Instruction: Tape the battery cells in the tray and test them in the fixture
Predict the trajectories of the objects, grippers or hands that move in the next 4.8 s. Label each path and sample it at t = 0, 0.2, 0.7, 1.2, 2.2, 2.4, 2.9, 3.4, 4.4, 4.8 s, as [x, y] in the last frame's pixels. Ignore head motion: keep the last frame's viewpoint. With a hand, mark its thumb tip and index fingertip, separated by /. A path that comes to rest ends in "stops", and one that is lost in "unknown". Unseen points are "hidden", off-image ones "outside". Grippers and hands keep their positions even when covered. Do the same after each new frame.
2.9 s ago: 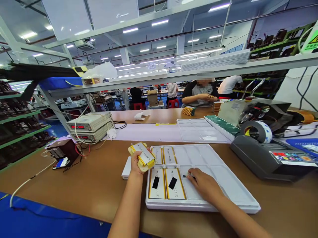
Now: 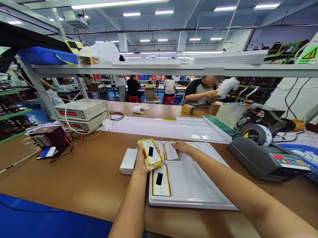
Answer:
yellow plastic fixture: [153, 161] [152, 161] [150, 162] [151, 162] [152, 161] [150, 161] [151, 160] [152, 160] [132, 151] [133, 153]
black tweezers: hidden hidden [166, 145] [165, 155] [156, 148] [154, 149] [153, 150] [155, 149] [185, 177] [184, 177]
white yellow-edged battery cell: [170, 143] [170, 142] [149, 153] [150, 154] [151, 150] [149, 150] [149, 150] [151, 149] hidden hidden
left hand: [140, 144]/[153, 142] [139, 145]/[154, 144] [136, 146]/[152, 142] [144, 148]/[152, 144] [145, 147]/[154, 143] [144, 147]/[152, 143] [145, 147]/[152, 143] [145, 147]/[153, 143] [139, 151]/[131, 140] [138, 156]/[129, 145]

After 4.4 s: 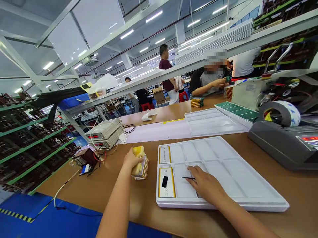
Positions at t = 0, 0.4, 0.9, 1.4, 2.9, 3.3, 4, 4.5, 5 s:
yellow plastic fixture: [138, 159] [141, 161] [137, 159] [153, 157] [146, 160] [147, 161] [149, 162] [148, 163] [151, 167]
black tweezers: [189, 178] [187, 178] [188, 174] [182, 171] hidden hidden [170, 154] [181, 155] [192, 157]
battery cell with black tape: [166, 182] [166, 182] [166, 182] [166, 182] [163, 185] [168, 161] [146, 160] [144, 160] hidden
white yellow-edged battery cell: [164, 155] [164, 155] [164, 155] [164, 155] [164, 155] [164, 155] [164, 155] [163, 156] [151, 158]
left hand: [143, 159]/[136, 150] [145, 163]/[137, 154] [142, 158]/[137, 155] [150, 152]/[155, 151] [141, 156]/[146, 153] [144, 157]/[148, 152] [140, 153]/[149, 151] [139, 154]/[148, 152] [138, 156]/[147, 149]
right hand: [189, 176]/[187, 169] [191, 176]/[187, 169] [189, 172]/[186, 168] [185, 169]/[184, 175] [164, 175]/[168, 179] [170, 159]/[171, 159] [170, 149]/[172, 149] [164, 148]/[167, 153] [152, 153]/[152, 153]

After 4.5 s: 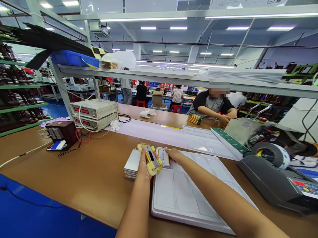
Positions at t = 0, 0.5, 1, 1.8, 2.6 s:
yellow plastic fixture: [151, 161] [155, 166] [156, 164] [138, 153] [118, 145]
black tweezers: [184, 162] [196, 167] [209, 173] [209, 174] [237, 182]
white yellow-edged battery cell: [163, 157] [157, 155] [157, 158] hidden [136, 153]
left hand: [144, 147]/[152, 149] [143, 149]/[155, 145] [155, 156]/[159, 147] [143, 156]/[135, 145] [117, 139]/[118, 137]
right hand: [166, 150]/[167, 156] [159, 151]/[157, 151] [205, 171]/[206, 174] [212, 176]/[210, 175] [239, 183]/[238, 183]

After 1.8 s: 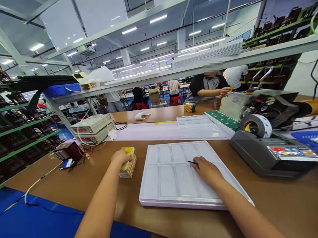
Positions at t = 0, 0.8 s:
yellow plastic fixture: [128, 157] [106, 155]
black tweezers: [193, 163] [222, 164]
left hand: [132, 160]/[126, 151] [103, 151]/[106, 149]
right hand: [194, 164]/[195, 163] [223, 165]/[224, 165]

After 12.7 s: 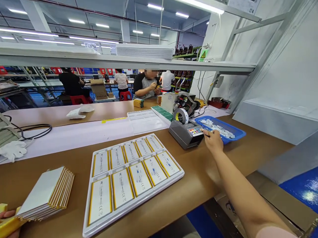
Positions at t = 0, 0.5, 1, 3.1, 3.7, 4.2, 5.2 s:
black tweezers: [206, 134] [204, 149] [150, 171] [160, 156] [120, 191] [105, 195] [106, 191]
white and blue tape strip: hidden [200, 141] [142, 179] [139, 181] hidden hidden hidden
white and blue tape strip: hidden hidden hidden [154, 157] [129, 182] [101, 209] [103, 208]
right hand: [205, 131]/[203, 131] [208, 137]/[204, 143] [146, 174]/[149, 170] [159, 157]/[161, 159] [118, 196]/[120, 192] [98, 207]/[106, 198] [103, 191]/[109, 189]

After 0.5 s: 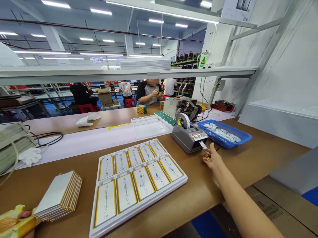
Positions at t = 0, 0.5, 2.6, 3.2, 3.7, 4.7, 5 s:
yellow plastic fixture: hidden [2, 232] hidden [5, 236] stops
black tweezers: [207, 153] [152, 175] [162, 160] [125, 194] [110, 198] [112, 194] [111, 194]
white and blue tape strip: [203, 145] [145, 182] [142, 185] hidden hidden hidden hidden
white and blue tape strip: hidden hidden [156, 161] [132, 185] [107, 211] stops
right hand: [210, 140]/[206, 146] [149, 177]/[152, 174] [161, 161]/[163, 163] [123, 200]/[124, 196] [105, 209]/[111, 201] [109, 194]/[114, 192] [108, 197]/[115, 193]

